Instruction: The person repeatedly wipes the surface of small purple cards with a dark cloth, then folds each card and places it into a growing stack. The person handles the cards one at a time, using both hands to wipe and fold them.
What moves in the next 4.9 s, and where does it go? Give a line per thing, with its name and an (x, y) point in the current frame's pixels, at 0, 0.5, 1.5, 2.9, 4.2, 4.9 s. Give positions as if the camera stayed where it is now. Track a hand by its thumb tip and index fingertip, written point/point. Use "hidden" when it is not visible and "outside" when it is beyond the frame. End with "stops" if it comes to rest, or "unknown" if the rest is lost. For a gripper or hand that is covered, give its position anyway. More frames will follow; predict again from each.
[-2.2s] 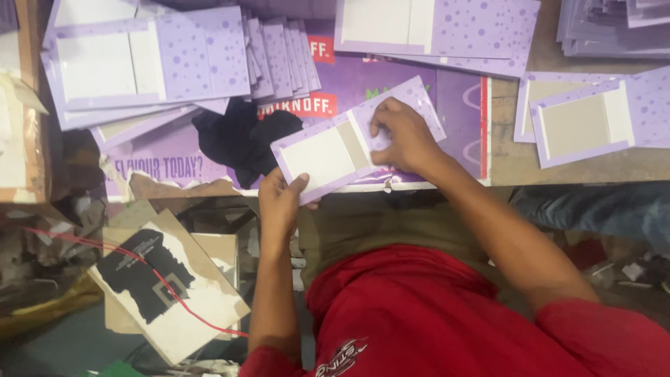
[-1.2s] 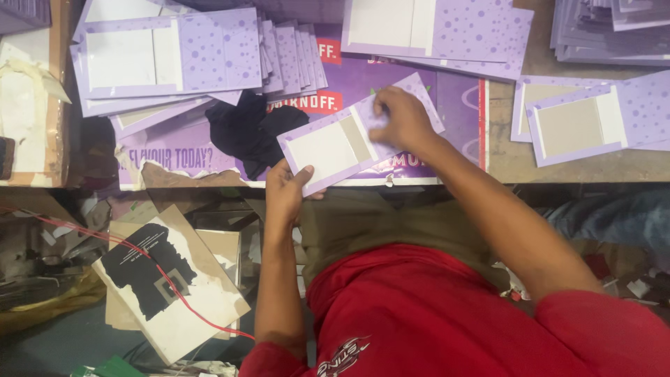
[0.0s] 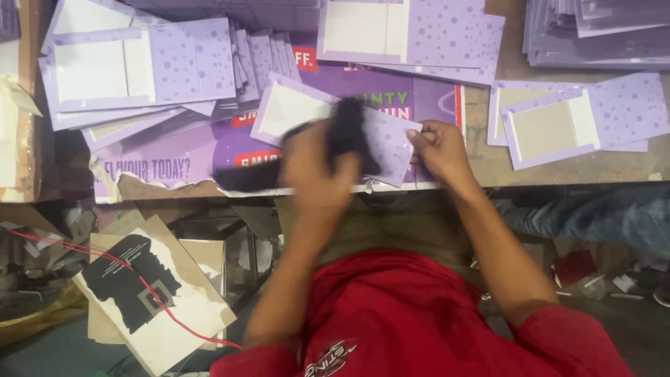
black cloth: (335, 141) (368, 175) (363, 203) (369, 138) (176, 188) (278, 119)
purple dotted card with white panel: (335, 130) (335, 147) (327, 133) (309, 128) (263, 112) (132, 55)
left hand: (343, 158)/(322, 125) (373, 202)/(378, 182) (344, 211)/(339, 193) (394, 149)/(385, 131) (244, 148)/(218, 143) (260, 138)/(227, 127)
right hand: (412, 134)/(409, 132) (410, 131)/(406, 134) (393, 189)/(382, 173) (390, 161)/(398, 101) (332, 163)/(315, 157) (413, 81)/(415, 8)

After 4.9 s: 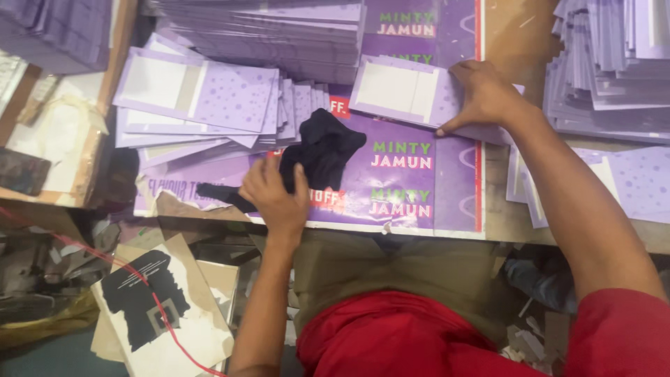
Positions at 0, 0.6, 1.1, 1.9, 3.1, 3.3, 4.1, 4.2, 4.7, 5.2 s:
black cloth: (317, 152) (304, 154) (415, 192) (426, 171) (408, 201) (432, 177) (491, 212) (478, 186) (491, 198) (491, 198)
purple dotted card with white panel: (431, 94) (395, 161) (373, 164) (366, 171) (380, 176) (374, 185) (371, 185) (356, 177) stops
left hand: (298, 166)/(272, 153) (327, 177)/(311, 146) (409, 219)/(401, 192) (344, 157)/(353, 142) (367, 230)/(350, 169) (364, 237)/(352, 168) (325, 190)/(336, 167) (326, 175)/(337, 156) (371, 192)/(372, 158) (382, 195)/(378, 159)
right hand: (444, 134)/(451, 72) (411, 213)/(425, 155) (396, 219)/(410, 185) (414, 148)/(433, 129) (370, 207)/(370, 182) (408, 154)/(424, 133) (467, 204)/(499, 195) (459, 193)/(506, 168) (401, 158)/(416, 146) (406, 189)/(429, 165)

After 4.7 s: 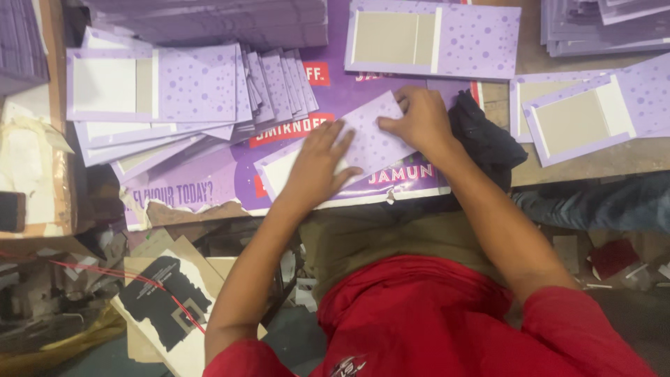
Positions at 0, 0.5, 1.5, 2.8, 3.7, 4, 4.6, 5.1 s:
black cloth: (487, 145) (487, 145) (487, 145) (487, 145) (487, 145) (487, 145) (487, 145) (473, 144)
purple dotted card with white panel: (340, 149) (340, 149) (339, 148) (345, 146) (334, 150) (333, 147) (329, 139) (210, 124)
left hand: (355, 167)/(349, 129) (367, 167)/(356, 129) (367, 174)/(358, 132) (348, 176)/(296, 134) (293, 166)/(283, 154) (286, 162)/(279, 150) (287, 159)/(278, 140) (157, 159)/(150, 163)
right hand: (381, 122)/(395, 105) (393, 154)/(413, 124) (386, 143)/(409, 112) (361, 150)/(358, 135) (340, 122)/(347, 113) (358, 163)/(367, 158) (341, 134)/(352, 130) (456, 146)/(481, 121)

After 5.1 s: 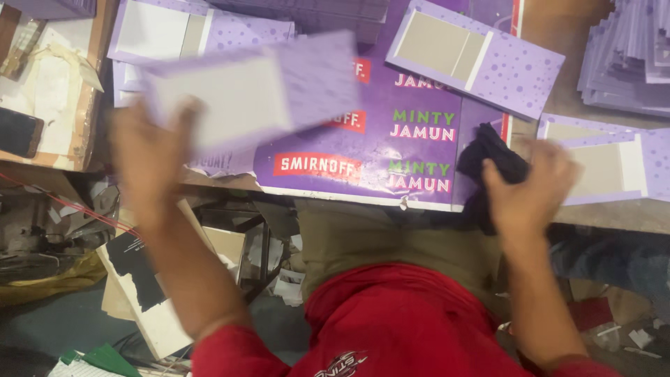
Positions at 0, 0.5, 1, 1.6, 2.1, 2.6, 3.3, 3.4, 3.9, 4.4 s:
black cloth: (492, 173) (428, 175) (404, 196) (407, 197) (407, 202) (373, 195) (389, 170) (387, 166) (405, 140) (380, 162)
purple dotted card with white panel: (249, 96) (177, 46) stops
purple dotted card with grey panel: (471, 58) (471, 58) (479, 59) (496, 43) outside (364, 172) (363, 173) (363, 168) (363, 169) (356, 171)
left hand: (192, 118)/(182, 121) (381, 190)/(380, 107) (400, 158)/(403, 152) (403, 161)/(405, 153) (404, 163)/(398, 162) (351, 162)/(347, 163) (313, 194)/(281, 191) (316, 190)/(287, 194) (319, 182)/(317, 178) (317, 191)/(314, 190)
right hand: (484, 168)/(515, 150) (439, 191)/(452, 154) (497, 108)/(521, 41) (505, 83)/(506, 43) (556, 26)/(559, 6) (410, 197)/(406, 154) (368, 187)/(383, 159) (369, 176)/(380, 154) (395, 114)/(416, 105) (358, 174)/(369, 160)

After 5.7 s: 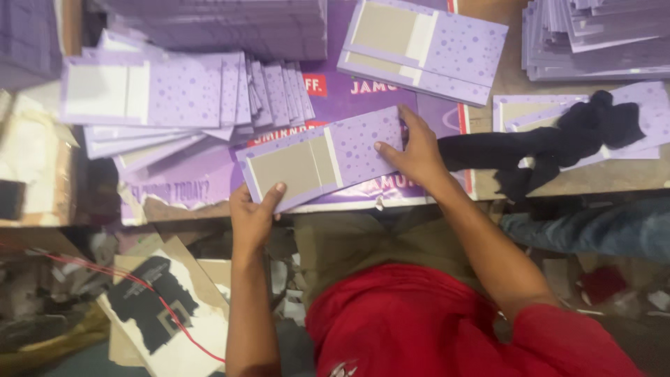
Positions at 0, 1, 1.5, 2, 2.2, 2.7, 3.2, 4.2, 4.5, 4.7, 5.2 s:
purple dotted card with grey panel: (322, 159) (316, 156) (336, 174) (343, 193) (327, 191) (325, 177) (322, 178) (325, 175) (326, 170) stops
left hand: (281, 184)/(279, 180) (346, 188)/(316, 116) (356, 177)/(321, 147) (348, 178)/(319, 168) (351, 157)/(332, 157) (351, 152)/(332, 144) (350, 152)/(334, 142) (353, 151)/(337, 144) (354, 145)/(337, 138) (356, 147)/(338, 139) (358, 149)/(340, 138)
right hand: (380, 144)/(401, 102) (356, 127)/(373, 120) (361, 125)/(373, 112) (363, 140)/(377, 128) (366, 143)/(379, 133) (361, 138)/(371, 130) (369, 174)/(378, 165) (369, 164)/(380, 157) (379, 183)/(390, 181) (381, 189)/(392, 182) (378, 178)/(390, 170)

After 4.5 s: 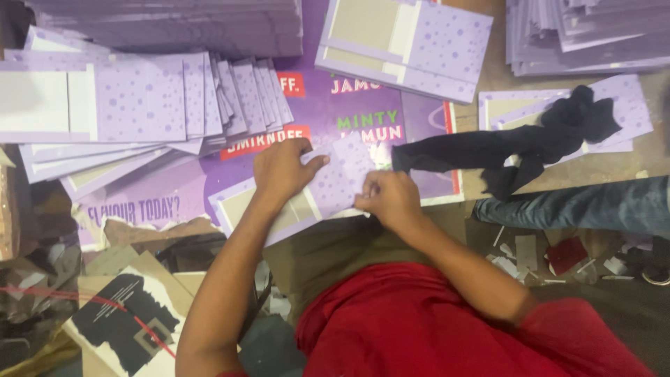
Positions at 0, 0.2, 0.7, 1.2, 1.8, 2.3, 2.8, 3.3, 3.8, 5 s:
purple dotted card with grey panel: (298, 188) (298, 189) (304, 189) (305, 190) (307, 192) (332, 174) (329, 174) (330, 168) (329, 168) (327, 176)
left hand: (326, 160)/(308, 152) (328, 162)/(309, 153) (330, 164)/(311, 152) (331, 164)/(312, 153) (336, 159)/(315, 151) (339, 157)/(318, 149) (332, 152)/(319, 139) (320, 155)/(321, 136) (336, 170)/(331, 145) (293, 186)/(236, 172)
right hand: (355, 198)/(366, 195) (358, 204)/(369, 196) (354, 194)/(366, 183) (334, 137)/(356, 102) (345, 157)/(349, 128) (369, 138)/(377, 108) (365, 140)/(371, 115) (375, 136)/(364, 117) (380, 136)/(370, 116) (337, 164)/(331, 153)

